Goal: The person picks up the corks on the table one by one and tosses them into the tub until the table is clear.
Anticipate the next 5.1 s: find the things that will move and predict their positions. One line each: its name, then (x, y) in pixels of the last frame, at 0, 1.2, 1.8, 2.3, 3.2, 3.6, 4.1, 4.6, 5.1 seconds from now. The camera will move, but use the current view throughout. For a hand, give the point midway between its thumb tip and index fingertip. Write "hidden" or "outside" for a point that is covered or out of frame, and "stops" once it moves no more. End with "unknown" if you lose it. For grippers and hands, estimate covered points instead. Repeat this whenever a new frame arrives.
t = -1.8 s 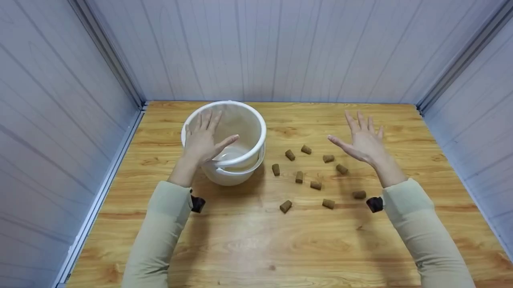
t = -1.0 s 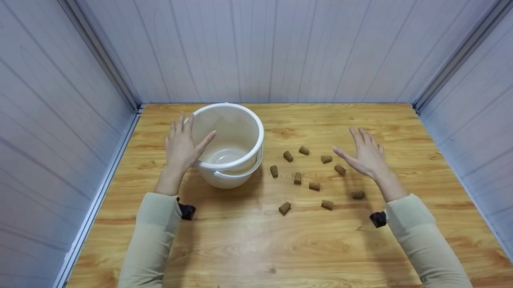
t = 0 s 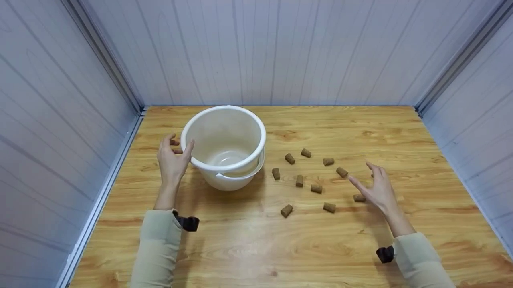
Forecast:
brown cork: (359, 198) (359, 198) (360, 196) (360, 197) (354, 183) (344, 174) (332, 161) (314, 148) (295, 140)
right hand: (357, 169) (356, 190) (357, 195) (357, 196) (350, 182) (341, 174) (327, 161) (309, 150) (292, 141)

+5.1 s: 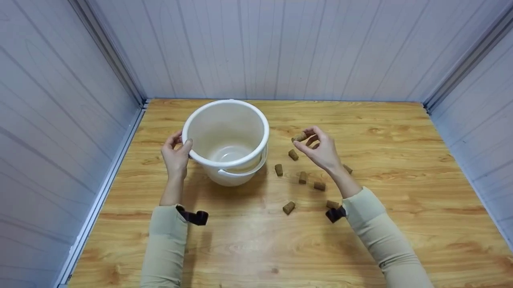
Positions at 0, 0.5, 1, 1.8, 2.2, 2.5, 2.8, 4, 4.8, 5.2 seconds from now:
brown cork: (299, 137) (280, 129) (261, 124) (253, 143) (249, 152) stops
right hand: (296, 137) (277, 129) (258, 124) (243, 118) (248, 118) (254, 121) (267, 126) (282, 165) (286, 187) (285, 197)

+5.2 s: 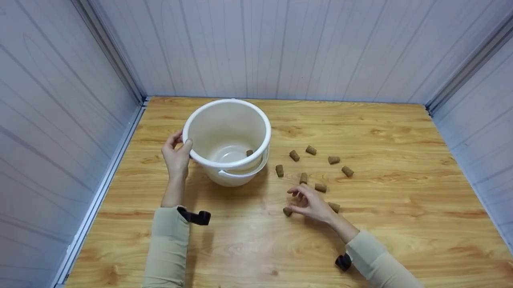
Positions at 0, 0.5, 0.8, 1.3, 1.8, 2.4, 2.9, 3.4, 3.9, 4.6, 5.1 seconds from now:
brown cork: (288, 210) (288, 210) (291, 210) (291, 209) (292, 209) (294, 201) (294, 193) (289, 188) (280, 179) (265, 155) (256, 137)
right hand: (286, 199) (286, 203) (285, 205) (285, 210) (286, 208) (288, 199) (288, 193) (283, 187) (273, 177) (259, 153) (250, 137)

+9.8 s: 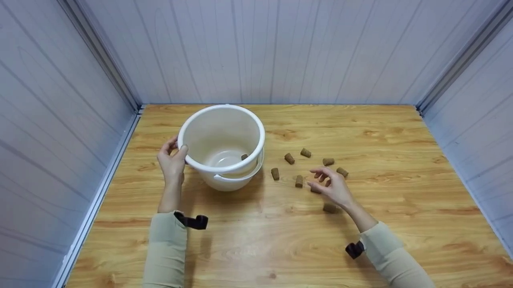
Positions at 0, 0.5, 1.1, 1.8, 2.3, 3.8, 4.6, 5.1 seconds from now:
brown cork: (329, 208) (329, 208) (329, 208) (329, 208) (329, 208) (326, 201) (317, 186) (309, 173)
right hand: (307, 176) (317, 184) (321, 194) (325, 204) (326, 207) (323, 202) (316, 185) (307, 174)

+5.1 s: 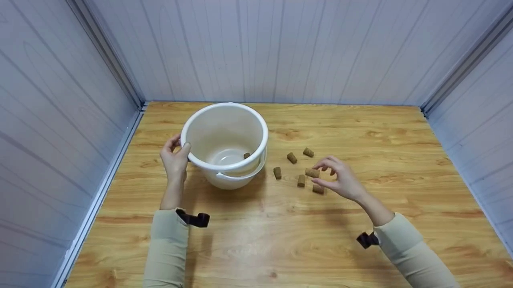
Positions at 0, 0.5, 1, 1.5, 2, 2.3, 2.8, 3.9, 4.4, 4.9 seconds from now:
brown cork: (312, 173) (303, 159) (288, 142) (271, 132) (255, 126) (246, 125) (240, 125) (216, 164) hidden hidden
right hand: (310, 173) (300, 160) (286, 143) (270, 133) (255, 127) (245, 126) (239, 126) (247, 124) (262, 129) (277, 138)

